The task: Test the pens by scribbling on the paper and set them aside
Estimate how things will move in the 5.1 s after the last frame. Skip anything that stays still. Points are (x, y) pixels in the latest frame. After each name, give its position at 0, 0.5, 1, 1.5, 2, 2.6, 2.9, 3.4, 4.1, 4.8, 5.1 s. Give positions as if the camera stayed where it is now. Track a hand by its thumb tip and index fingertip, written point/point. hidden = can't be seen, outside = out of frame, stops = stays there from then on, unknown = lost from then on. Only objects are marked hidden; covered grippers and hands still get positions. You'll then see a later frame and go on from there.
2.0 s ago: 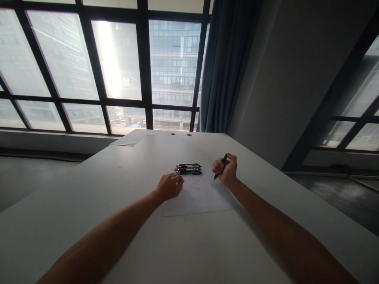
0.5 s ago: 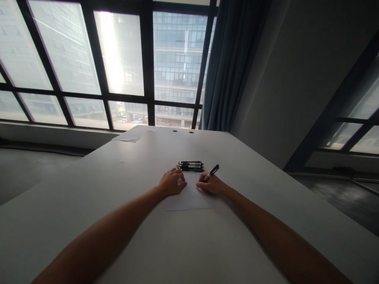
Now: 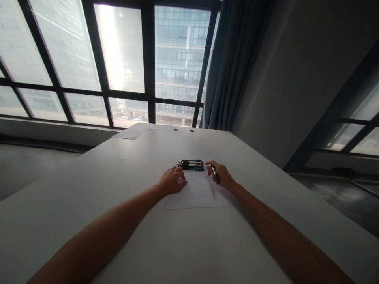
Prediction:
black pen with white label: (215, 174) (209, 171) (232, 163) (231, 170) (234, 174) stops
left hand: (186, 182)/(184, 181) (185, 182)/(184, 181) (185, 182)/(184, 181) (185, 182)/(184, 181) (185, 182)/(184, 181) (185, 182)/(184, 180) (189, 172)/(190, 169) (185, 172)/(186, 169) (186, 172)/(186, 169) (190, 178)/(189, 176) (186, 173)/(184, 169)
right hand: (206, 168)/(205, 166) (213, 174)/(205, 168) (229, 159)/(226, 149) (228, 171)/(229, 167) (199, 170)/(198, 168) (201, 175)/(199, 173) (193, 175)/(190, 172) (198, 171)/(197, 168) (203, 168)/(201, 170) (200, 170)/(197, 173) (202, 168)/(201, 174)

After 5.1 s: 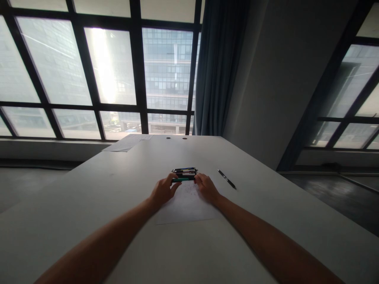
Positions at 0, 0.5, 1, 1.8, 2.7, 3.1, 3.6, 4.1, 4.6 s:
green pen with black grip: (183, 179) (182, 178) (178, 179) (179, 182) (177, 179) (178, 179) (176, 180) (178, 185) (178, 185)
left hand: (179, 183)/(178, 179) (178, 179)/(173, 180) (170, 170)/(171, 177) (169, 171)/(174, 176) (172, 170)/(167, 182) (172, 170)/(172, 180) (188, 189)/(189, 184) (185, 188)/(186, 186) (183, 188)/(185, 187)
right hand: (196, 176)/(195, 183) (195, 177)/(195, 185) (184, 190)/(189, 192) (185, 191)/(188, 192) (186, 187)/(189, 189) (188, 183)/(191, 190) (190, 182)/(191, 191) (185, 186)/(187, 184) (187, 188)/(186, 185)

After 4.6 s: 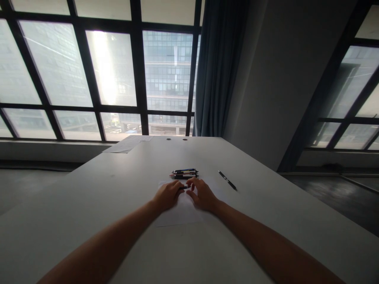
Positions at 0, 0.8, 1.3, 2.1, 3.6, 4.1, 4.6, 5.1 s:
green pen with black grip: (178, 187) (178, 187) (176, 188) (172, 189) stops
right hand: (187, 190)/(187, 186) (187, 190)/(187, 186) (192, 184)/(191, 184) (203, 185)/(200, 183) (188, 187)/(186, 187) (191, 188)/(190, 189) (190, 192)/(186, 191) (191, 191)/(187, 192)

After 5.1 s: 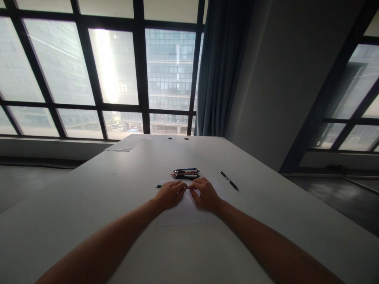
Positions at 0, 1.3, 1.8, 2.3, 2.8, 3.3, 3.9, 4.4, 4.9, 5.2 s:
thin pen refill: hidden (186, 193) (186, 193) (186, 193) (186, 193) (186, 193) (187, 195) (189, 188) (191, 182) (191, 183)
right hand: (192, 190)/(188, 190) (192, 187)/(189, 188) (191, 188)/(190, 189) (191, 186)/(190, 190) (191, 187)/(190, 187) (192, 188)/(191, 189) (203, 187)/(204, 188) (189, 193)/(188, 193) (202, 180)/(200, 181) (202, 179)/(201, 181)

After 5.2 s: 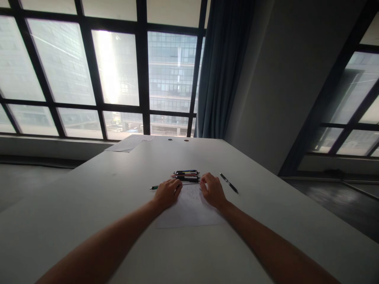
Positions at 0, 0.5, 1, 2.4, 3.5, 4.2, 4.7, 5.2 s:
green pen with black grip: (165, 187) (165, 187) (170, 185) (177, 183) (176, 181) (178, 184) stops
left hand: (181, 186)/(181, 188) (180, 185)/(182, 185) (178, 190)/(187, 186) (179, 185)/(181, 184) (178, 185)/(185, 180) (177, 188)/(186, 183) stops
right hand: (202, 181)/(201, 183) (195, 192)/(196, 193) (202, 185)/(202, 188) (201, 182)/(200, 184) (198, 184)/(195, 174) (205, 190)/(204, 190) (201, 182)/(199, 185) (198, 183)/(197, 187)

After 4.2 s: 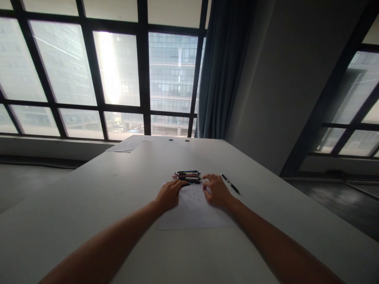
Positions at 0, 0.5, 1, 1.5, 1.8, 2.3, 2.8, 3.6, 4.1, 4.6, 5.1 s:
right hand: (207, 190)/(205, 190) (203, 183)/(201, 185) (200, 184)/(198, 187) (201, 184)/(199, 187) (200, 185)/(199, 188) (201, 185)/(199, 188) (196, 188)/(194, 185) (201, 187)/(199, 187) (194, 187)/(193, 186) (193, 187)/(193, 190) (196, 191)/(193, 186)

